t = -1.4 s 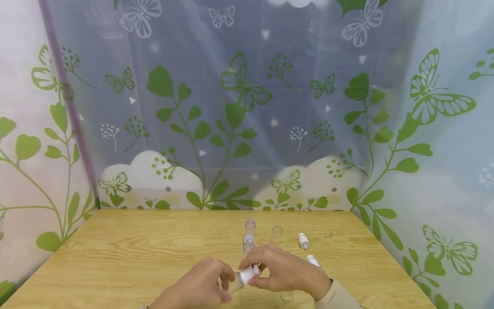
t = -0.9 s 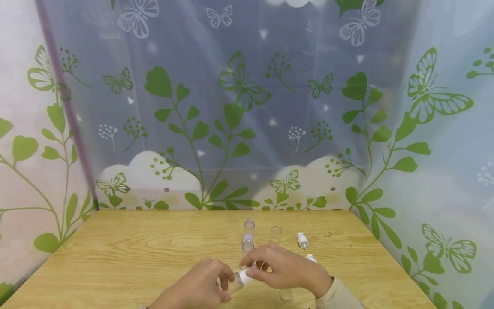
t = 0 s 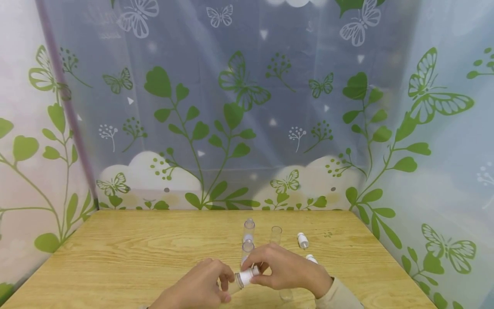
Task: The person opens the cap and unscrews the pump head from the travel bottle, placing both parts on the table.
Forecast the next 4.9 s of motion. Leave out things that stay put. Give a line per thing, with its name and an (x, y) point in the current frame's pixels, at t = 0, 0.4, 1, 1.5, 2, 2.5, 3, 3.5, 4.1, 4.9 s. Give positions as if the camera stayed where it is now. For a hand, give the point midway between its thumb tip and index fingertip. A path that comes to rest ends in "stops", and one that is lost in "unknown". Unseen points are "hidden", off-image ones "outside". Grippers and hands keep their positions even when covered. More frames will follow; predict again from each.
white pump head: (249, 275) (248, 275) (253, 272) (268, 259) (277, 254) (293, 257) (307, 259) (319, 273) (325, 286) (324, 290)
right hand: (247, 271) (247, 272) (252, 269) (264, 256) (271, 252) (286, 256) (296, 255) (307, 262) (313, 274) (313, 276)

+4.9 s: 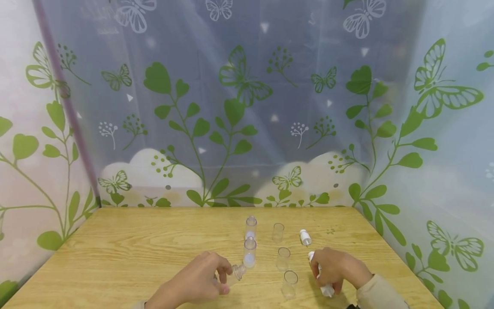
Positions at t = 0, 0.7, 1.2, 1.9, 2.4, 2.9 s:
clear travel bottle: (232, 276) (232, 276) (232, 276) (232, 275) (233, 275) (243, 269)
left hand: (233, 278) (232, 278) (232, 278) (234, 278) (237, 277) (246, 272)
right hand: (316, 274) (315, 276) (315, 275) (315, 275) (315, 273) (303, 253)

